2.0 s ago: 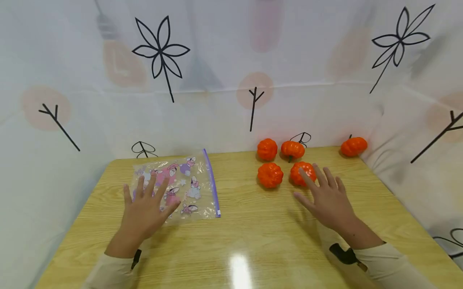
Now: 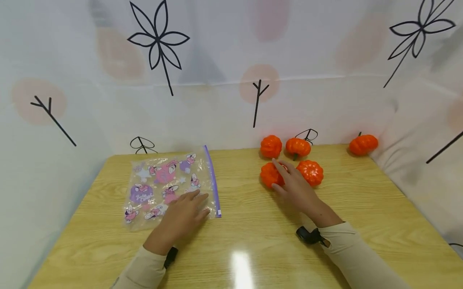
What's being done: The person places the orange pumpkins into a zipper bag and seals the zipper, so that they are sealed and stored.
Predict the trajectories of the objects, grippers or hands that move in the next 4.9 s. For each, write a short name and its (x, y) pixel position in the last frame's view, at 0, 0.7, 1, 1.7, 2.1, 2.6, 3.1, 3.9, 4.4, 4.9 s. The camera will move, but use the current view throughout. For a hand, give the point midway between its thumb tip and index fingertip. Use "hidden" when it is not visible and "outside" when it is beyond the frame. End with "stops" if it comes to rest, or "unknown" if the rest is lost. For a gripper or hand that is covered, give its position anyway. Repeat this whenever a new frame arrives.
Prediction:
small orange pumpkin: (273, 175) (270, 181) (267, 185) (261, 190) (259, 195) (258, 198) stops
right hand: (279, 174) (278, 183) (275, 181) (269, 192) (266, 197) (259, 199) (262, 204) stops

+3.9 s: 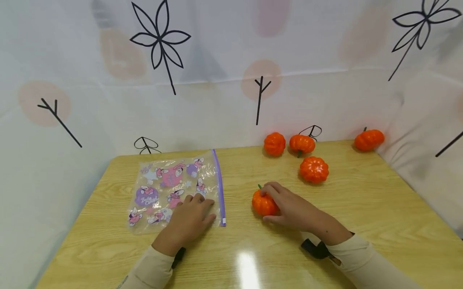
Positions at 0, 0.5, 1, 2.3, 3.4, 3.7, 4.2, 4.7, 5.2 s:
clear cartoon-print zipper bag with purple zipper: (176, 191) (176, 191) (177, 192) (180, 197) stops
left hand: (220, 209) (221, 209) (222, 212) (224, 214) (230, 221) (230, 222) (229, 221) (224, 223) (225, 226)

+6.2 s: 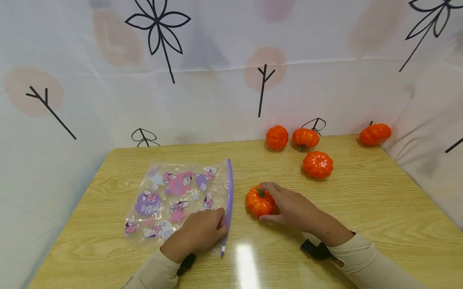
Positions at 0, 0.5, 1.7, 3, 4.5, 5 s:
clear cartoon-print zipper bag with purple zipper: (179, 204) (180, 205) (190, 202) (197, 202) (198, 210) (197, 210)
small orange pumpkin: (260, 201) (254, 193) (249, 189) (249, 194) (244, 195) (241, 194)
left hand: (228, 229) (233, 228) (241, 224) (246, 226) (254, 231) (254, 232)
right hand: (266, 205) (260, 195) (256, 191) (255, 199) stops

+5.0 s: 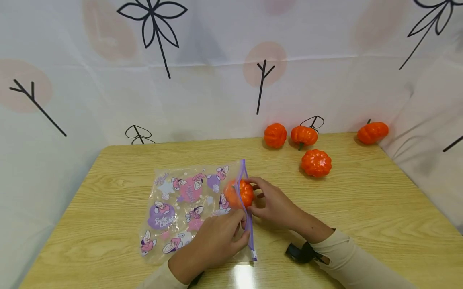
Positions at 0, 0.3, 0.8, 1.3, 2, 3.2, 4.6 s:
small orange pumpkin: (239, 193) (238, 194) (237, 195) (236, 195) (233, 196) (227, 195) (226, 193)
right hand: (252, 195) (252, 196) (250, 196) (252, 198) (251, 198) (251, 198) (289, 169)

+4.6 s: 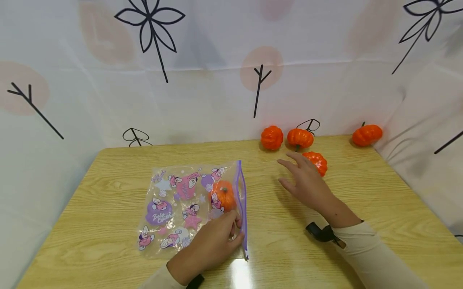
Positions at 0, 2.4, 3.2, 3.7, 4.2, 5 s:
small orange pumpkin: (313, 164) (314, 165) (305, 164) (297, 166) (291, 167) (279, 171)
right hand: (286, 171) (314, 165) (305, 163) (300, 164) (295, 165) (284, 169)

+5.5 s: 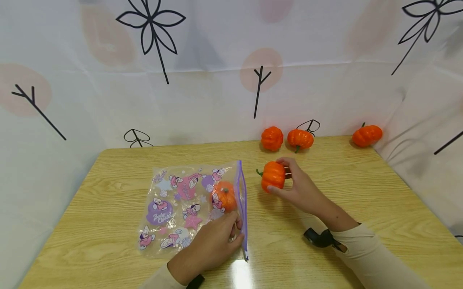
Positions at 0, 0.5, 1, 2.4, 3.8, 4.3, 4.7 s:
small orange pumpkin: (224, 197) (224, 197) (224, 197) (221, 197) (218, 200) (215, 200) (213, 201)
small orange pumpkin: (273, 177) (267, 183) (261, 187) (252, 194) (249, 197) (246, 198) (244, 199)
right hand: (279, 175) (271, 180) (268, 185) (262, 194) (259, 198) stops

